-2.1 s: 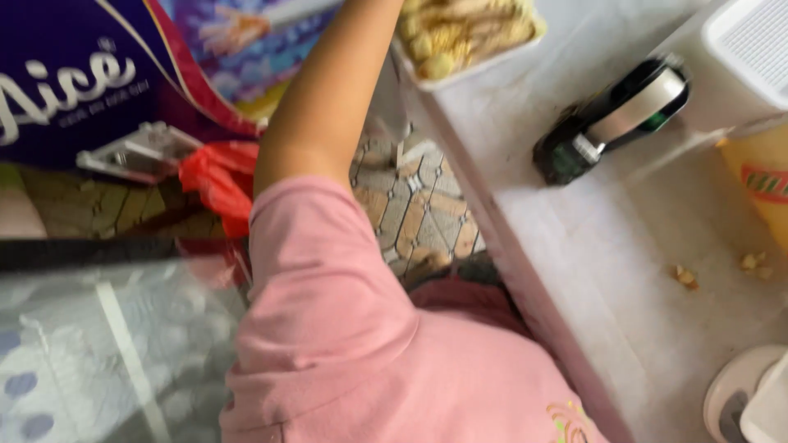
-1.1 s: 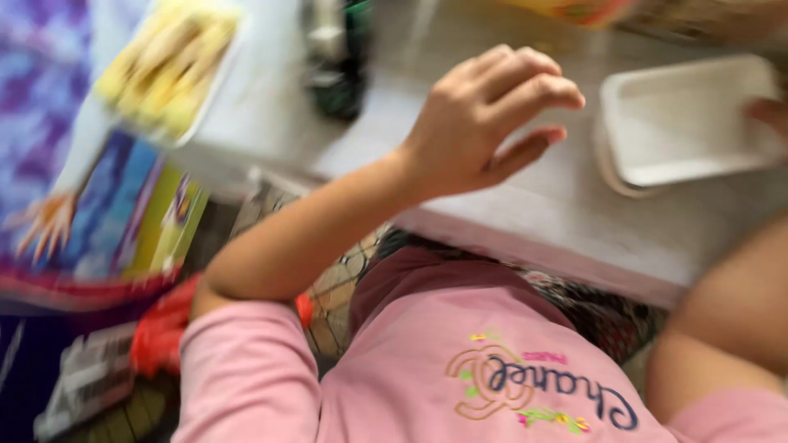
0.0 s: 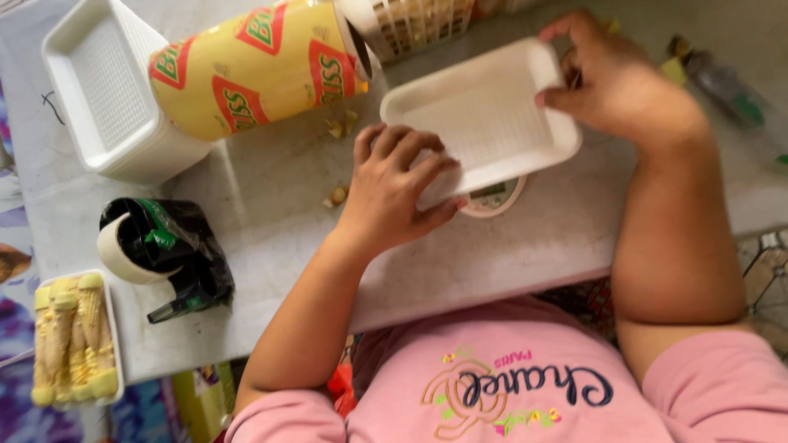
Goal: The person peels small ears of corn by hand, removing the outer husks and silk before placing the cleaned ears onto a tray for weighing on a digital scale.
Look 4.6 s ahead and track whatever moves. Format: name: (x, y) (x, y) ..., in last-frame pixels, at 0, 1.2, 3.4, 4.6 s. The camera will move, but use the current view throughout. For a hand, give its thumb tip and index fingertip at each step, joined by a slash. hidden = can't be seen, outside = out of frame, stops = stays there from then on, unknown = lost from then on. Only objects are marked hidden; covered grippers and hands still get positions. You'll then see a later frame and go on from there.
empty white foam tray: (483, 121) (466, 144) stops
left hand: (466, 197)/(451, 169) (462, 270)/(436, 265) (60, 300)/(108, 250) (246, 205)/(226, 173)
right hand: (543, 104)/(543, 45) outside/(627, 1) unknown

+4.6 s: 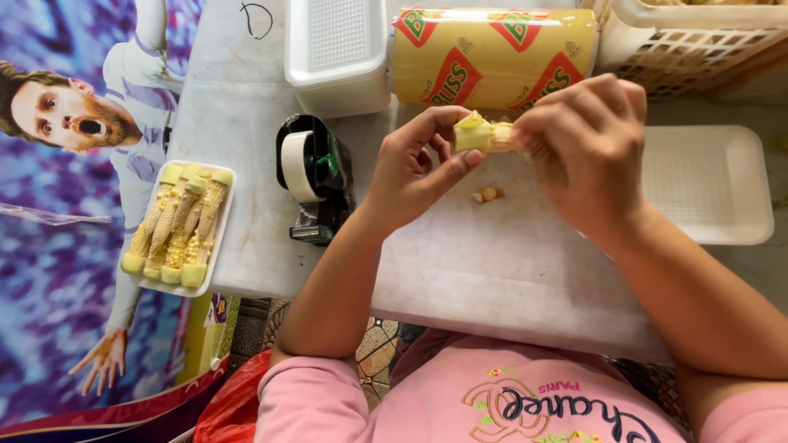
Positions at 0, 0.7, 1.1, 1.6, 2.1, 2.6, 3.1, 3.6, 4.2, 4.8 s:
small ear of corn: (502, 135) (494, 170) (494, 167) (497, 166) (496, 159) (488, 161) (501, 196) (519, 205) (493, 124) (495, 126)
pale green husk strip: hidden hidden hidden hidden hidden (529, 117) (528, 125) (519, 135) (510, 154) (495, 175)
left hand: (475, 154)/(468, 118) (447, 162)/(472, 136) (454, 165)/(473, 132) (453, 164)/(469, 139) (480, 156)/(481, 114) (483, 160)/(489, 113) (474, 165)/(498, 137) (479, 181)/(487, 163) (416, 118)/(424, 75) (454, 129)/(448, 83)
right hand: (514, 118)/(524, 127) (519, 147)/(495, 106) (505, 147)/(510, 157) (554, 106)/(557, 106) (503, 150)/(511, 154) (552, 102)/(566, 105) (554, 100)/(568, 102) (537, 121)/(545, 121) (547, 156)/(532, 152) (531, 153)/(522, 167)

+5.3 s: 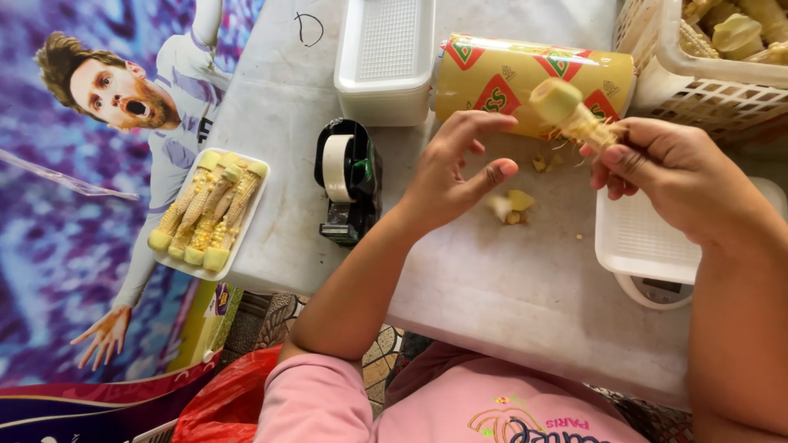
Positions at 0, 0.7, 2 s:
small ear of corn: (584, 123) (537, 157) (538, 159)
left hand: (510, 165)/(514, 129) (517, 159)/(516, 146) (500, 151)/(509, 136)
right hand: (604, 152)/(591, 163) (527, 168)/(539, 151) (578, 133)/(581, 145)

